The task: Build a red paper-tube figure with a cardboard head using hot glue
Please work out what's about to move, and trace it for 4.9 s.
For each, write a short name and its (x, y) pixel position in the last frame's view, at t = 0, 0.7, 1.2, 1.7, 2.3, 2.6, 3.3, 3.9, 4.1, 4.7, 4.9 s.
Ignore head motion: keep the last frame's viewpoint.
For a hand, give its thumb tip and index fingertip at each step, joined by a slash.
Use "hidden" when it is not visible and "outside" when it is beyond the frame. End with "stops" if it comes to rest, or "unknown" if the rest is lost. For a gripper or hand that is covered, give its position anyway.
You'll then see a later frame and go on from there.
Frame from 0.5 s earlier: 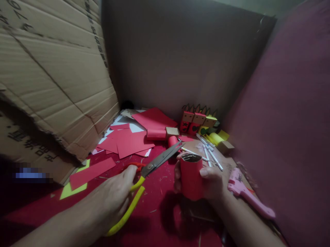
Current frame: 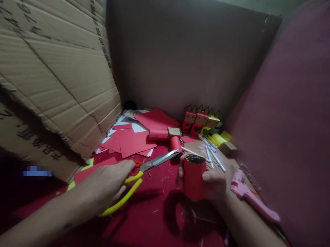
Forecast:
red and yellow handled scissors: (139, 170) (124, 163) stops
short red paper tube: (195, 178) (176, 170) (171, 169) (169, 172) (167, 173) (166, 169) (152, 174) (152, 175) (151, 176) (148, 176) (148, 175)
red tube figure with cardboard box head: (173, 134) (173, 134) (173, 134) (173, 134) (169, 135) (176, 129) (177, 153) (176, 157) stops
left hand: (128, 182)/(129, 180) (177, 191)/(179, 159) (176, 187)/(177, 167) (169, 194)/(171, 172) (169, 193)/(171, 170) (168, 186)/(170, 166) (161, 186)/(159, 158) (164, 182)/(157, 156) (163, 183)/(156, 157) (162, 180)/(157, 165) (159, 178)/(154, 163)
right hand: (204, 178)/(187, 159) (170, 174)/(178, 157) (179, 171)/(178, 153) (170, 140)/(179, 141) (166, 130)/(171, 131) (176, 124)/(183, 124) (183, 157)/(198, 141) (179, 163)/(197, 146) (179, 165)/(196, 146) stops

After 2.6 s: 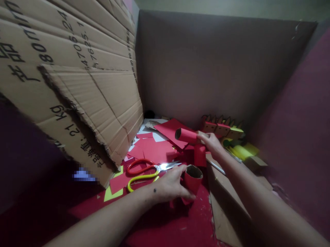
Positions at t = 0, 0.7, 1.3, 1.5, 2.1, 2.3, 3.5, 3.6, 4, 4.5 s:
short red paper tube: (192, 183) (179, 186) (178, 187) (178, 188) (178, 189) (177, 188) (174, 190) stops
red tube figure with cardboard box head: (199, 141) (212, 170) (212, 175) (213, 177) (214, 177) (215, 177) (207, 178) (207, 178) (203, 177) (203, 174)
left hand: (196, 202)/(196, 179) (188, 200)/(184, 170) (191, 196)/(181, 168) (191, 197)/(181, 169) (193, 195)/(184, 178) (188, 192)/(181, 175) (187, 199)/(182, 176) (187, 198)/(182, 175) (187, 202)/(182, 174) (189, 197)/(167, 156)
right hand: (198, 135)/(203, 134) (212, 172)/(226, 156) (209, 178)/(226, 161) (209, 180)/(225, 161) (208, 180)/(225, 160) (208, 181)/(225, 161) (206, 182)/(225, 161) (207, 182)/(225, 161) (212, 177)/(222, 160) (212, 166)/(209, 151)

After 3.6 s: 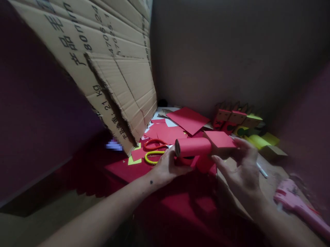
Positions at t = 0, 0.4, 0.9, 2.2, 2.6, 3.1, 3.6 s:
red tube figure with cardboard box head: (211, 145) (211, 145) (212, 145) (210, 146) (211, 145) (211, 145) (204, 145)
left hand: (194, 168)/(190, 151) (194, 170)/(190, 150) (195, 165)/(177, 134) (190, 165)/(183, 146) (189, 165)/(181, 149) (190, 169)/(182, 153) (189, 169)/(182, 155)
right hand: (213, 156)/(233, 139) (217, 151)/(230, 138) (220, 143)/(218, 131) (218, 142)/(222, 129) (220, 143)/(221, 130) (220, 144)/(224, 127) (204, 163)/(209, 141)

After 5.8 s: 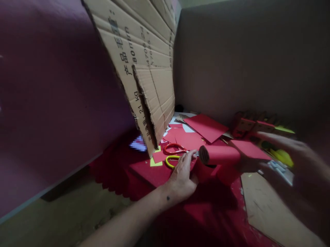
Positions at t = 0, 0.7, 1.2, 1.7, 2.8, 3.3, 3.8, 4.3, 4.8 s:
red tube figure with cardboard box head: (239, 155) (240, 151) (241, 150) (243, 150) (237, 156) (237, 156) (236, 156) (229, 154) (229, 155)
left hand: (198, 174)/(199, 152) (195, 161)/(197, 163) (192, 162)/(197, 163) (190, 161)/(194, 162) (196, 163)/(191, 149) (191, 166)/(191, 147) (207, 176)/(194, 147) (209, 179)/(201, 156) (206, 179)/(199, 157)
right hand: (261, 165)/(265, 135) (222, 167)/(203, 144) (219, 167)/(201, 145) (225, 169)/(204, 143) (280, 154)/(277, 142) (284, 157)/(270, 142) (248, 176)/(243, 148) (231, 181)/(224, 161) (231, 181)/(224, 164)

